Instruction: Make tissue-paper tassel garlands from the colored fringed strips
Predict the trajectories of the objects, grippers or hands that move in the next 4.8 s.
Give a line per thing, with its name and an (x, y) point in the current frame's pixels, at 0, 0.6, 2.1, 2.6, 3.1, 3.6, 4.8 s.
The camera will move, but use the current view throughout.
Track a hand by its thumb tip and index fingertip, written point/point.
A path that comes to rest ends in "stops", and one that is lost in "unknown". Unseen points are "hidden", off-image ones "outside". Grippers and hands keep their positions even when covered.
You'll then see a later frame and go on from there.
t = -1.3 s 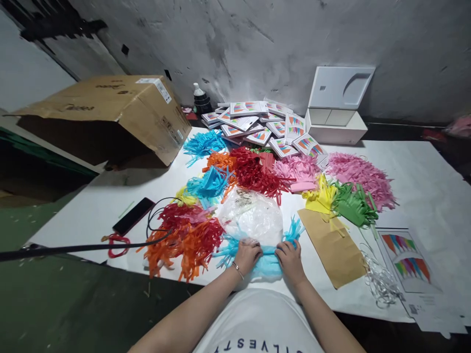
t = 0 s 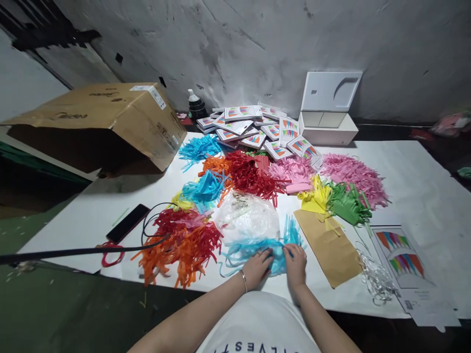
light blue tissue-paper tassel: (274, 248) (373, 244) (245, 268) (250, 262) (251, 265) (253, 268) (249, 257)
light blue tissue-paper tassel: (274, 265) (278, 248) (270, 231) stops
left hand: (270, 271)/(277, 258) (269, 264)/(274, 253) (233, 250)/(234, 252) (240, 239)/(245, 234) (240, 220)/(246, 220) (244, 222)/(248, 222) (245, 220)/(246, 225)
right hand: (286, 248)/(283, 248) (383, 246)/(381, 243) (236, 255)/(231, 255) (236, 226)/(235, 237) (251, 225)/(252, 235) (255, 225)/(254, 235) (250, 225)/(246, 226)

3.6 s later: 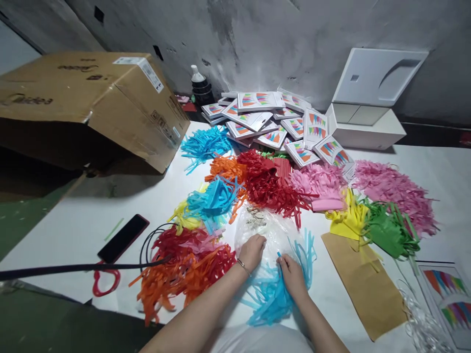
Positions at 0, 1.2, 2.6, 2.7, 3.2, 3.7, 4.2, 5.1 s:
light blue tissue-paper tassel: (272, 297) (270, 291) (271, 316) (268, 317) (219, 211) (224, 205) stops
light blue tissue-paper tassel: (302, 261) (302, 261) (302, 261) (302, 261) (279, 284) (291, 288) (290, 290) (303, 300)
left hand: (263, 245)/(268, 244) (274, 263)/(273, 262) (274, 331)/(269, 327) (272, 328)/(269, 328) (196, 257)/(181, 243) (288, 313)/(285, 312) (299, 341)/(297, 317) (293, 338)/(304, 318)
right hand: (280, 256)/(277, 265) (281, 269)/(273, 266) (272, 331)/(273, 334) (272, 330)/(274, 337) (288, 310)/(275, 298) (302, 317)/(303, 315) (304, 318)/(296, 317) (351, 311)/(351, 292)

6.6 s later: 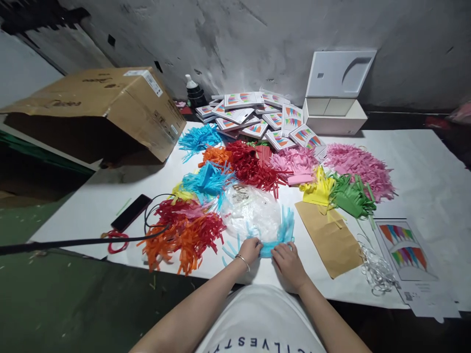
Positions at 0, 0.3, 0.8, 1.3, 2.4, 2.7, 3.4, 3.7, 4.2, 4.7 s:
light blue tissue-paper tassel: (268, 248) (266, 250) (268, 251) (266, 250) (266, 253) (264, 253) (268, 255) (268, 254) (267, 255) (261, 266)
left hand: (261, 244)/(262, 248) (258, 250)/(262, 244) (261, 254)/(261, 256) (260, 248)/(256, 251) (257, 252)/(257, 254) (257, 251)/(257, 252) (261, 255)/(261, 258) (261, 252)/(260, 253) (264, 255)/(265, 258) (267, 260)/(265, 266)

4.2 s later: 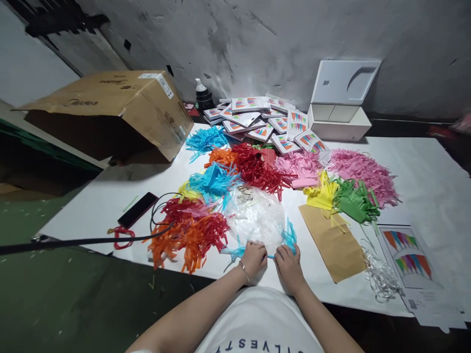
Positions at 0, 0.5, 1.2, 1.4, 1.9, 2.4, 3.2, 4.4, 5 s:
light blue tissue-paper tassel: (271, 256) (267, 266) (258, 260) (256, 258) (256, 260) (258, 259) (264, 267) (237, 259) (195, 216)
left hand: (268, 257)/(269, 259) (273, 260)/(271, 267) (256, 240)/(256, 243) (251, 231)/(249, 236) (248, 221)/(249, 225) (249, 220)/(251, 222) (250, 246)/(249, 243) (215, 260)/(223, 258) (219, 223)/(224, 217)
right hand: (276, 258)/(274, 258) (278, 258)/(270, 257) (258, 246)/(252, 239) (253, 236)/(250, 245) (251, 229)/(250, 238) (255, 227)/(253, 236) (251, 248)/(251, 257) unknown

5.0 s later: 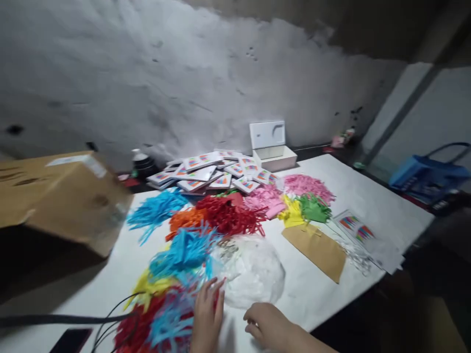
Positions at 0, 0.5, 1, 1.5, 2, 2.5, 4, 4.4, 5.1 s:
tangle of white ribbon: (358, 259) (350, 246) (306, 242) (322, 241) (334, 242) (338, 247) (336, 248) (333, 260) (314, 258)
left hand: (220, 294)/(221, 284) (313, 272)/(309, 270) (320, 240)/(318, 251) (241, 227)/(244, 235) (213, 229)/(223, 232) (278, 233)/(287, 248) (250, 237)/(259, 247) (275, 237)/(284, 250) (297, 258)/(297, 254)
right hand: (251, 327)/(245, 321) (354, 245)/(348, 244) (331, 255)/(328, 236) (342, 234)/(333, 231) (349, 233)/(345, 230) (282, 260)/(274, 258) unknown

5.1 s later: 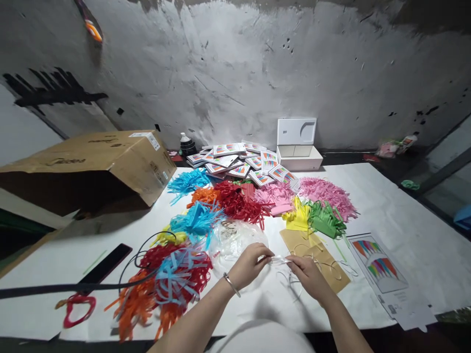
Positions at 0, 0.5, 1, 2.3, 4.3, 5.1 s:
tangle of white ribbon: (296, 267) (298, 265) (296, 264) (309, 264) (379, 257) (243, 284)
left hand: (271, 258)/(275, 255) (275, 255)/(273, 264) (278, 258)/(272, 265) (269, 257)/(270, 237) (273, 262)/(270, 232) (210, 279)/(216, 285)
right hand: (288, 262)/(281, 266) (280, 263)/(277, 258) (286, 253)/(283, 259) (382, 248)/(383, 247) (355, 251)/(358, 258) (247, 273)/(252, 277)

